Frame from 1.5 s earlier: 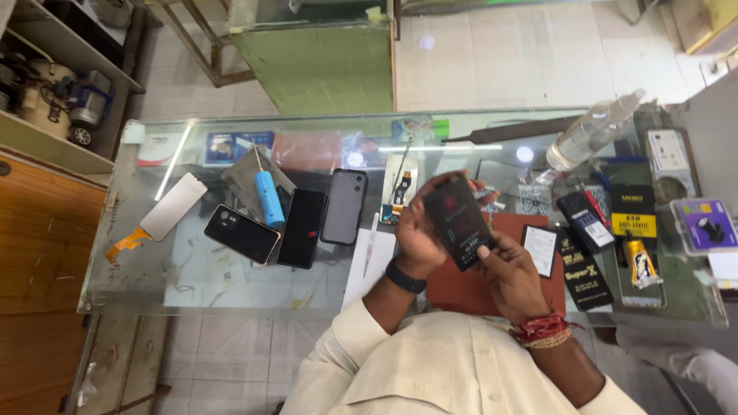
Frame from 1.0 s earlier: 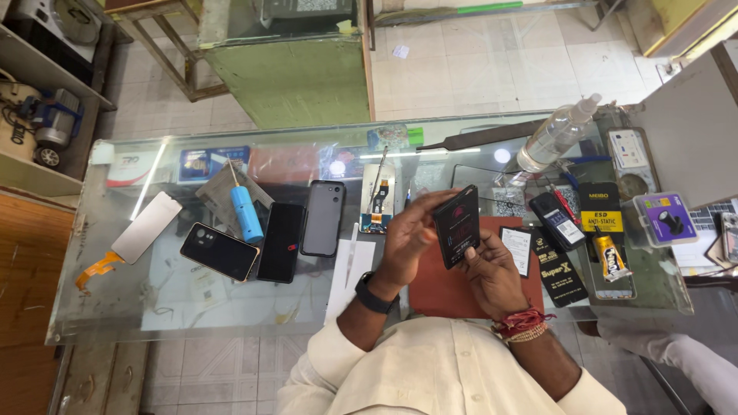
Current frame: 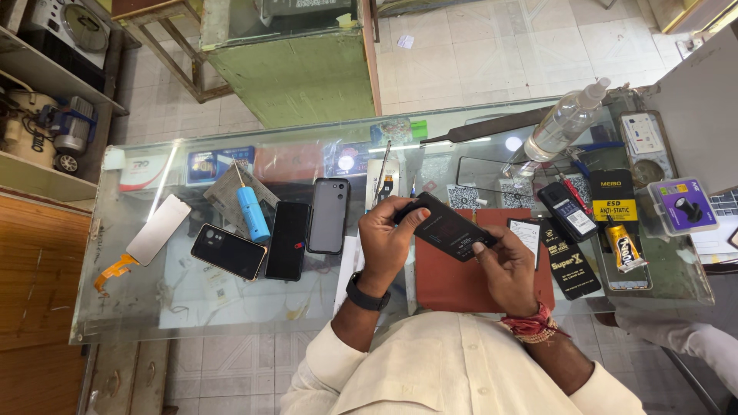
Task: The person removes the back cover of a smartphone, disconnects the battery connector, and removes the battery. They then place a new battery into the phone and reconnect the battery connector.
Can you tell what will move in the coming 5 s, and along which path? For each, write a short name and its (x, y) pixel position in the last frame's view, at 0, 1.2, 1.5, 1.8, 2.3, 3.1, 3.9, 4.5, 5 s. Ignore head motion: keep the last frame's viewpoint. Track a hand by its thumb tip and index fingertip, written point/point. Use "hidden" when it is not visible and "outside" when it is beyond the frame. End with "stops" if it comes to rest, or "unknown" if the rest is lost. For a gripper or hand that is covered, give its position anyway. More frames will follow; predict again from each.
smartphone with open back: (445, 228) (436, 222) (438, 221) (445, 221) (459, 229) (456, 227) (438, 224) (490, 261) (467, 273)
left hand: (427, 212)/(423, 205) (399, 198)/(397, 202) (409, 204)/(407, 201) (438, 212)/(436, 207) (460, 232)/(460, 228) (464, 227)/(459, 226) (407, 198)/(406, 198) (442, 255)/(447, 247) (430, 265)/(432, 265)
right hand: (477, 246)/(477, 231) (471, 227)/(469, 230) (479, 234)/(475, 234) (480, 239)/(482, 215) (470, 226)/(466, 212) (468, 222)/(465, 217) (471, 252)/(467, 240) (541, 276)/(541, 272) (498, 298)/(499, 287)

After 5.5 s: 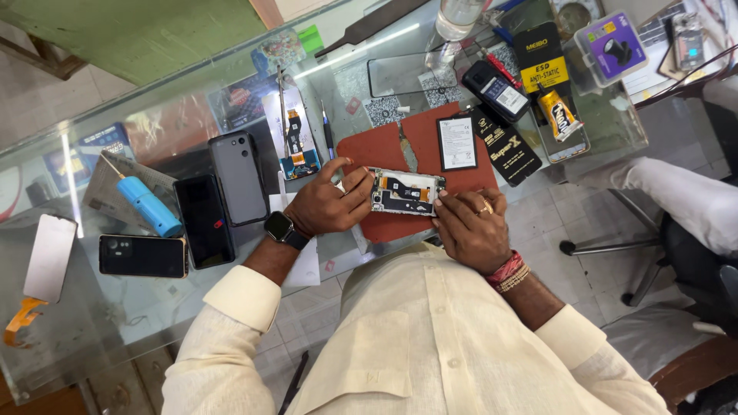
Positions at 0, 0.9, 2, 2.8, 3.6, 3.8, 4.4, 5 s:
left hand: (365, 196)/(362, 197) (354, 190)/(359, 182) (421, 211)/(369, 173) (429, 204)/(358, 174) stops
right hand: (438, 217)/(437, 202) (429, 217)/(433, 207) (457, 209)/(446, 196) (455, 183)/(436, 180) (450, 186)/(432, 185) (450, 187)/(431, 184) (448, 195)/(435, 186) (446, 195)/(436, 186)

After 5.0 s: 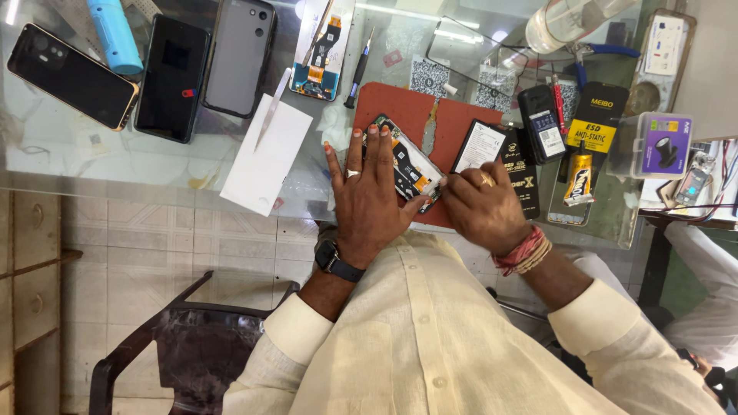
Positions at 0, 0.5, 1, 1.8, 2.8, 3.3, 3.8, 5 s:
left hand: (427, 197)/(382, 128) (426, 198)/(382, 132) (425, 201)/(379, 132) (427, 200)/(380, 131) (401, 173)/(372, 124) (373, 157)/(374, 130) (377, 165)/(380, 147) (372, 165)/(376, 149)
right hand: (447, 196)/(444, 182) (449, 204)/(442, 189) (448, 194)/(440, 185) (451, 190)/(444, 181) (435, 179)/(432, 164) (387, 169)/(402, 136) (390, 169)/(407, 148) (395, 166)/(396, 145)

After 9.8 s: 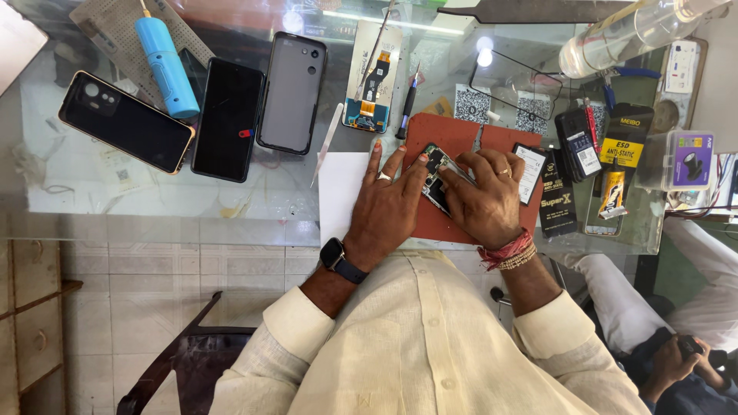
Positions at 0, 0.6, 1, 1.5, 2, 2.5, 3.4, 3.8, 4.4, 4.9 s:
left hand: (417, 186)/(423, 165) (415, 184)/(423, 162) (411, 182)/(422, 158) (419, 188)/(441, 169) (430, 206)/(452, 202) (426, 208)/(442, 205) (435, 231)/(452, 204) (438, 233)/(448, 194) (446, 237)/(437, 178) (447, 236)/(435, 177)
right hand: (447, 185)/(441, 169) (448, 183)/(442, 169) (459, 180)/(449, 167) (490, 170)/(479, 158) (484, 219)/(471, 211) (476, 217)/(464, 205) (465, 208)/(451, 191) (464, 200)/(446, 183) (462, 194)/(443, 172) (461, 192)/(440, 171)

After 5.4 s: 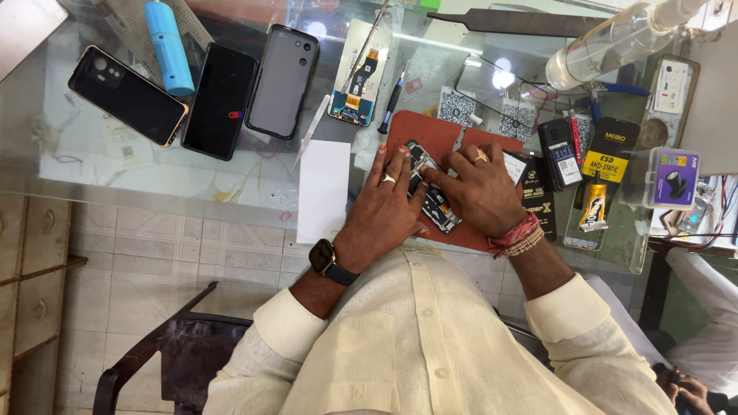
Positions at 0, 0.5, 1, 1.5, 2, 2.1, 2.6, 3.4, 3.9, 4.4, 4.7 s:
black battery with white label: (512, 172) (512, 172) (512, 172) (514, 179) (456, 201) (454, 201) (435, 193) (436, 192) (438, 196) stops
left hand: (428, 234)/(421, 180) (428, 231)/(421, 179) (425, 233)/(425, 180) (425, 235)/(422, 182) (422, 233)/(424, 181) (423, 231)/(423, 182) (407, 195)/(409, 163) (407, 195)/(423, 183) (407, 193)/(424, 182) (404, 196)/(423, 184) (405, 199)/(422, 187)
right hand: (441, 188)/(424, 169) (439, 179)/(427, 167) (515, 166)/(528, 166) (478, 194)/(538, 163) (451, 229)/(457, 193) (447, 227)/(449, 193) (434, 222)/(434, 189) (434, 221)/(446, 189) (453, 223)/(451, 209) (440, 229)/(448, 210) (442, 228)/(448, 213)

